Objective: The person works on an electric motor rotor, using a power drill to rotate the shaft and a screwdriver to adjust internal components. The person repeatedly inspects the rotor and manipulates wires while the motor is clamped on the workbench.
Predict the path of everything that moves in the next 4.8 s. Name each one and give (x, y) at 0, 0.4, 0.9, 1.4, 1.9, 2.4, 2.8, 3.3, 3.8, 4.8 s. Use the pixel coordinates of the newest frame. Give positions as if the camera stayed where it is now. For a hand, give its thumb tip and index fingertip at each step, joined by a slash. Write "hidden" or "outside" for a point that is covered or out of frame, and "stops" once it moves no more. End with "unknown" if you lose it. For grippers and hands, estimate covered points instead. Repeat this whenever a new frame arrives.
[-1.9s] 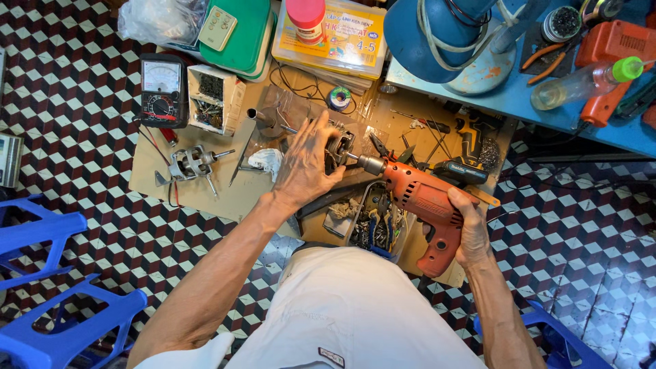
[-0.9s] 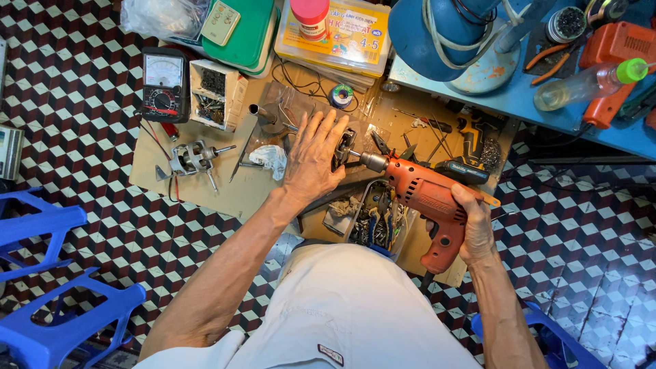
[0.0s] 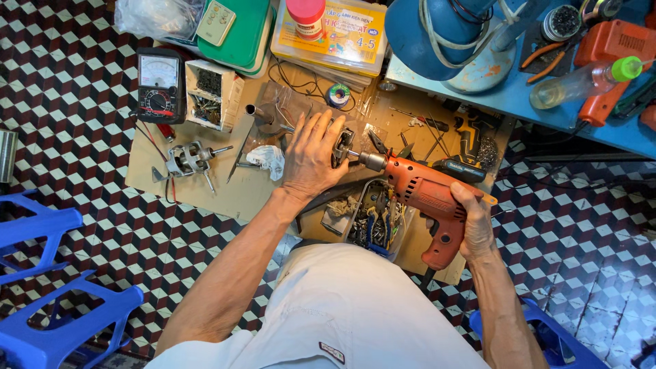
left hand: (346, 159)/(341, 115) (348, 158)/(343, 117) (348, 159)/(342, 118) (347, 161)/(342, 118) (345, 159)/(342, 120) (347, 157)/(343, 120) (343, 159)/(344, 119) (345, 163)/(347, 122) (353, 124)/(349, 126) (345, 123)/(347, 132)
right hand: (456, 188)/(439, 186) (456, 189)/(437, 186) (458, 188)/(440, 184) (455, 189)/(436, 186) (455, 190)/(437, 186) (453, 191)/(437, 187) (449, 191)/(430, 189) stops

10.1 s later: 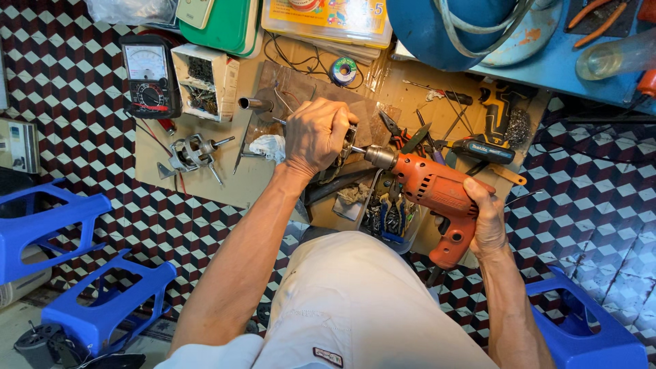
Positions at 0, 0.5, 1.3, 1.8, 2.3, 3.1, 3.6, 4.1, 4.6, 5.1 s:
right hand: (470, 183)/(447, 183) (471, 182)/(448, 182) (470, 183)/(448, 182) (471, 183)/(453, 181) (472, 183)/(454, 180) (472, 180)/(455, 176) (473, 180)/(459, 176) (472, 179)/(458, 177) (471, 175)/(454, 173) (470, 176)/(451, 175)

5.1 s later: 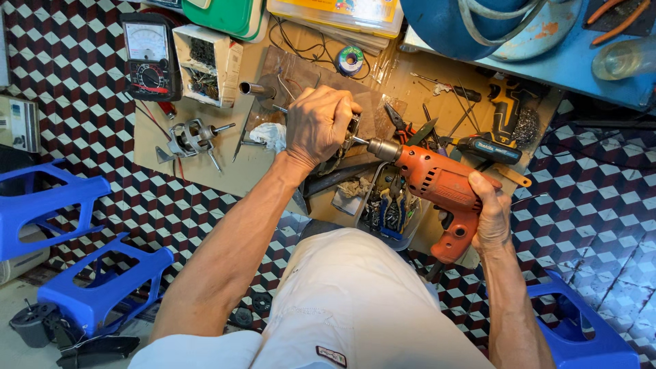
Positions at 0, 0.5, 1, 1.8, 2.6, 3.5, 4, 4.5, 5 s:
orange power drill: (443, 182) (440, 179) (446, 175) (449, 174) (450, 171) stops
electric motor wrapped with cord: (331, 131) (328, 129) (318, 117) stops
left hand: (344, 97)/(351, 110) (340, 94)/(349, 107) (337, 106)/(347, 93) (400, 109)/(421, 121) (400, 110)/(418, 122) (403, 107)/(420, 117) (402, 103)/(421, 113) stops
right hand: (476, 177)/(455, 176) (474, 176)/(456, 173) (477, 172)/(460, 164) (479, 169)/(458, 165) (482, 162)/(460, 162) (485, 161)/(463, 158) (487, 155)/(463, 157) (484, 156)/(461, 158) (483, 158)/(461, 157)

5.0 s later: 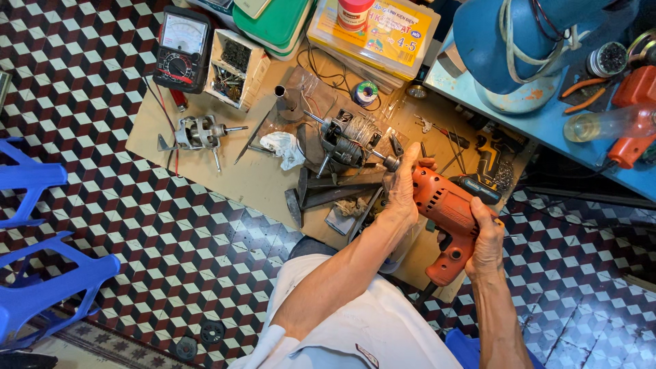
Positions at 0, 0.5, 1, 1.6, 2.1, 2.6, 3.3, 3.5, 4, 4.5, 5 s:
orange power drill: (447, 207) (450, 211) (449, 209) (451, 207) (448, 208) (461, 228) (403, 229) (394, 230) (406, 241) stops
electric motor wrapped with cord: (348, 137) (348, 137) (348, 137) (348, 137) (348, 137) (348, 137) (348, 137) (331, 149) (328, 148) (329, 152) (338, 152)
left hand: (415, 147)/(427, 161) (416, 146)/(426, 161) (416, 147)/(427, 160) (419, 146)/(426, 156) (410, 142)/(421, 157) (438, 174)/(433, 176) (300, 121)/(305, 123) (295, 122)/(300, 118) (294, 127)/(300, 131) (295, 128)/(289, 129) (323, 178)/(316, 130)
right hand: (476, 201)/(455, 200) (507, 217)/(459, 196) (507, 224)/(453, 202) (483, 208)/(461, 202) (480, 209)/(458, 205) (498, 231)/(470, 221) (423, 224)/(424, 228) (409, 222)/(426, 224) (380, 169)/(372, 169) (377, 167)/(367, 191) (376, 170)/(367, 189)

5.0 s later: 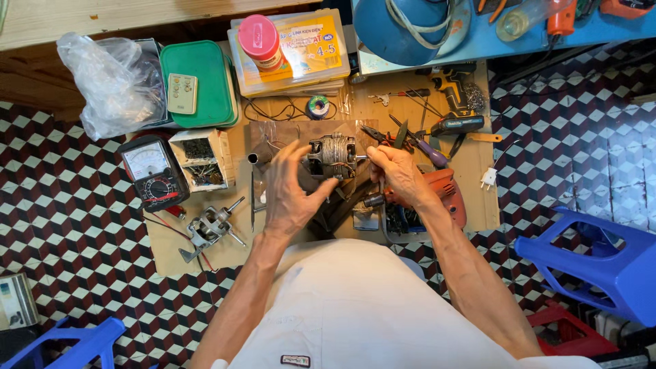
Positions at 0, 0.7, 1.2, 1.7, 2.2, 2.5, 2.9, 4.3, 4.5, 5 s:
electric motor wrapped with cord: (332, 157) (341, 159) (343, 158) (347, 158) (349, 158) (354, 159) stops
left hand: (333, 183)/(303, 147) (350, 183)/(350, 129) (352, 185)/(346, 124) stops
right hand: (372, 149)/(374, 168) (373, 155)/(374, 169) (377, 151)/(377, 165) (378, 150)/(378, 174) (380, 153)/(379, 169) (378, 148)/(382, 175) (377, 146)/(385, 178) (380, 148)/(382, 166) (377, 145)/(382, 175) (381, 147)/(379, 171)

